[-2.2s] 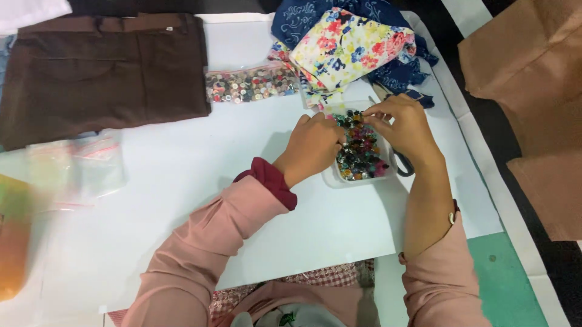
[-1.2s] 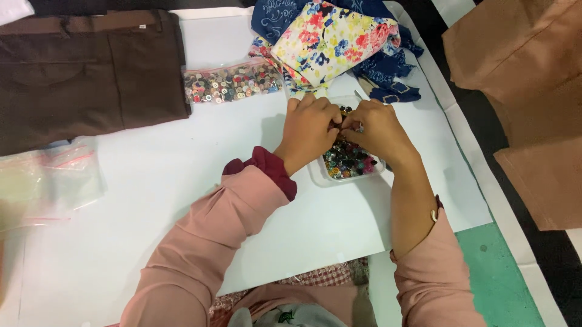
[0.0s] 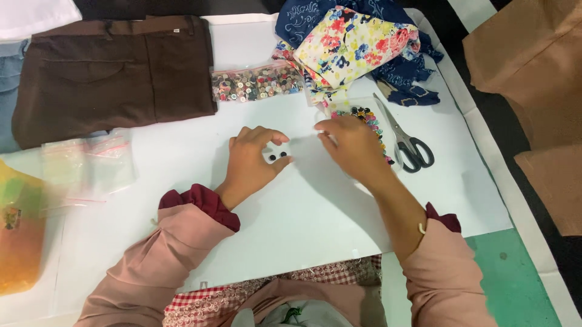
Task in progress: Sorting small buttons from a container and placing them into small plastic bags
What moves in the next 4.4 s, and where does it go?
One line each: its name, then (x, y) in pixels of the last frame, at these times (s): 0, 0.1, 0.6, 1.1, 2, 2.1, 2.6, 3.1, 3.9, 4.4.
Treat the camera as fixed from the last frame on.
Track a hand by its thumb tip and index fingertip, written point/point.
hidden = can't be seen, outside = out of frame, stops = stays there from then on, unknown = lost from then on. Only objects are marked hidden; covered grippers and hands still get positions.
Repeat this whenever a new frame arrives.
small black button: hidden hidden hidden hidden hidden hidden hidden hidden (344, 129) (275, 140)
left hand: (287, 159)/(285, 143) (297, 155)/(297, 143) (335, 134)/(331, 135) (336, 134)/(334, 134) (273, 154)/(270, 152) (266, 164)/(264, 160) (274, 158)/(266, 153) (336, 140)/(339, 136) (340, 132)/(343, 129) (272, 147)/(275, 137)
right hand: (321, 135)/(319, 129) (342, 135)/(339, 128) (350, 145)/(350, 142) (348, 147)/(349, 142) (293, 154)/(296, 157) (286, 163)/(288, 164) (320, 133)/(319, 130) (351, 139)/(353, 138) (354, 138)/(354, 134) (335, 122)/(335, 119)

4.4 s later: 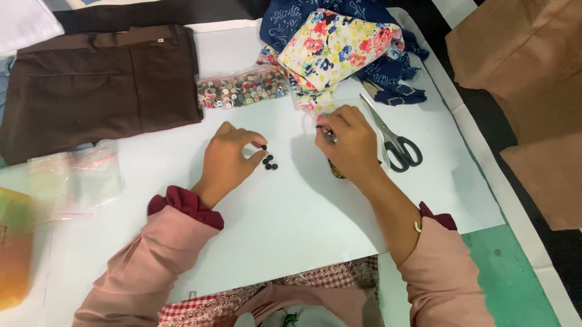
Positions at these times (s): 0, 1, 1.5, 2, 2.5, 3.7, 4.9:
small black button: (264, 147) hidden hidden hidden hidden (268, 172) (268, 172)
small black button: (319, 127) hidden hidden (281, 168) stops
left hand: (261, 154)/(263, 145) (267, 166)/(267, 160) (332, 139)/(339, 137) (341, 157)/(343, 154) (340, 149)/(341, 142) (256, 176)/(256, 173) (259, 180)/(260, 175)
right hand: (322, 127)/(321, 124) (283, 164)/(275, 155) (355, 144)/(351, 140) (354, 142)/(352, 142) (353, 144)/(349, 143) (338, 131)/(333, 130) (276, 176)/(277, 177)

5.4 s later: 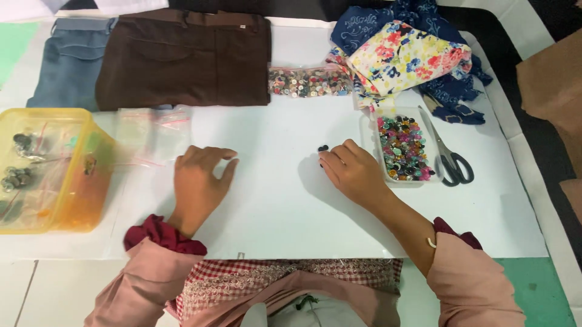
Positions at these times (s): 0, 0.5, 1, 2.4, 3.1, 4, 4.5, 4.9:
left hand: (233, 164)/(234, 157) (141, 169)/(149, 157) (225, 158)/(223, 150) (324, 142)/(303, 111) (316, 137)/(307, 120) stops
right hand: (321, 159)/(324, 157) (238, 184)/(239, 186) (251, 161)/(244, 131) (322, 129)/(314, 123) (318, 146)/(322, 142) (313, 122)/(312, 113) (322, 150)/(323, 147) (325, 149)/(325, 151)

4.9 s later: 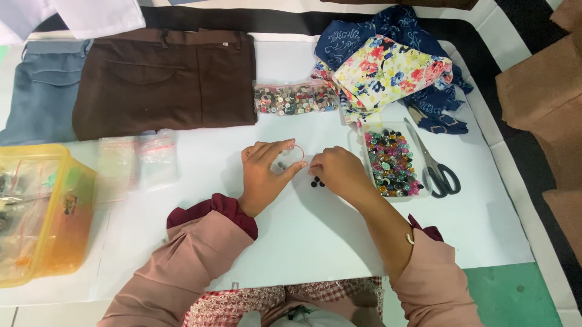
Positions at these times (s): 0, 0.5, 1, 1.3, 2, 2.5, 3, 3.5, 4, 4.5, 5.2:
small clear zip bag: (288, 158) (286, 160) (286, 162) (286, 160) (286, 160) (284, 158) (282, 157) (282, 161) (238, 181) (85, 234) outside
small black button: (314, 184) (314, 184) (314, 184) (314, 184) (314, 184) (312, 185) (315, 144) hidden hidden hidden hidden
left hand: (304, 163)/(294, 143) (304, 164)/(294, 142) (306, 165)/(297, 144) (306, 165)/(296, 144) (306, 165)/(295, 142) (301, 159)/(290, 138) (302, 160)/(289, 136) (297, 163)/(293, 138) (252, 168)/(248, 164) (127, 211)/(101, 189) outside
right hand: (316, 169)/(315, 171) (317, 177)/(314, 178) (300, 155)/(295, 149) (319, 155)/(319, 152) (313, 145)/(311, 139) (308, 190)/(317, 175) (313, 147)/(312, 138) (292, 165)/(295, 161) (267, 175)/(266, 150) (146, 215)/(149, 213) outside

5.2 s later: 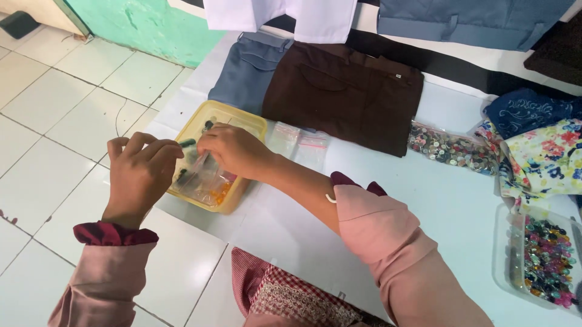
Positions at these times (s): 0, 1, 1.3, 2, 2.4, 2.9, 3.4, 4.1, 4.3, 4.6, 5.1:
small clear zip bag: (196, 163) (261, 165) hidden hidden hidden hidden hidden hidden hidden hidden hidden
left hand: (170, 150)/(178, 155) (391, 145)/(405, 134) (516, 232)/(528, 227) (532, 238)/(530, 235) (536, 232)/(539, 226) (540, 232)/(543, 231) (541, 235)/(552, 229) (534, 231)/(535, 227) (529, 233)/(527, 227) (533, 227)/(531, 227) (541, 221)/(560, 219)
right hand: (213, 146)/(204, 155) (501, 191)/(487, 177) outside/(580, 225) (569, 258)/(558, 243) (574, 238)/(569, 225) (560, 238)/(555, 231) (579, 238)/(572, 228) (552, 236)/(552, 232) (547, 235)/(545, 232) (542, 237)/(542, 231) (561, 233)/(562, 227)

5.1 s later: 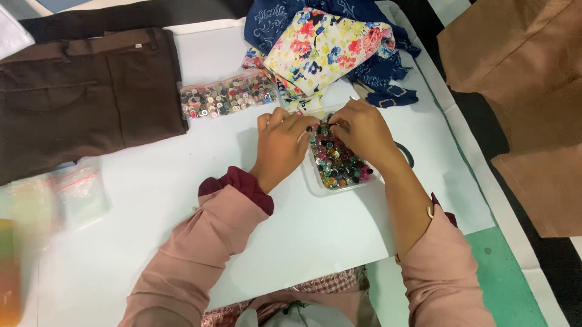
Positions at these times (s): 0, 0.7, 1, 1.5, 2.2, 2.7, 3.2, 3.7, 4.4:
small dark button: (309, 129) (236, 162) (240, 166) stops
small dark button: hidden hidden hidden hidden hidden (245, 147) (240, 161) stops
small dark button: hidden hidden hidden hidden hidden (266, 152) (252, 160) (255, 158) (259, 154)
left hand: (309, 132)/(316, 123) (237, 166)/(236, 152) (244, 169)/(242, 151) (316, 135)/(317, 129) (321, 117)/(323, 119) (242, 152)/(240, 148) (239, 170)/(238, 161) (302, 149)/(304, 144) (320, 138)/(316, 137)
right hand: (336, 128)/(332, 124) (258, 160)/(258, 159) (259, 156)/(259, 157) (341, 114)/(342, 113) (335, 119)/(341, 119) (268, 155)/(267, 151) (258, 167)/(258, 166) (346, 113)/(348, 113) (341, 117)/(348, 115)

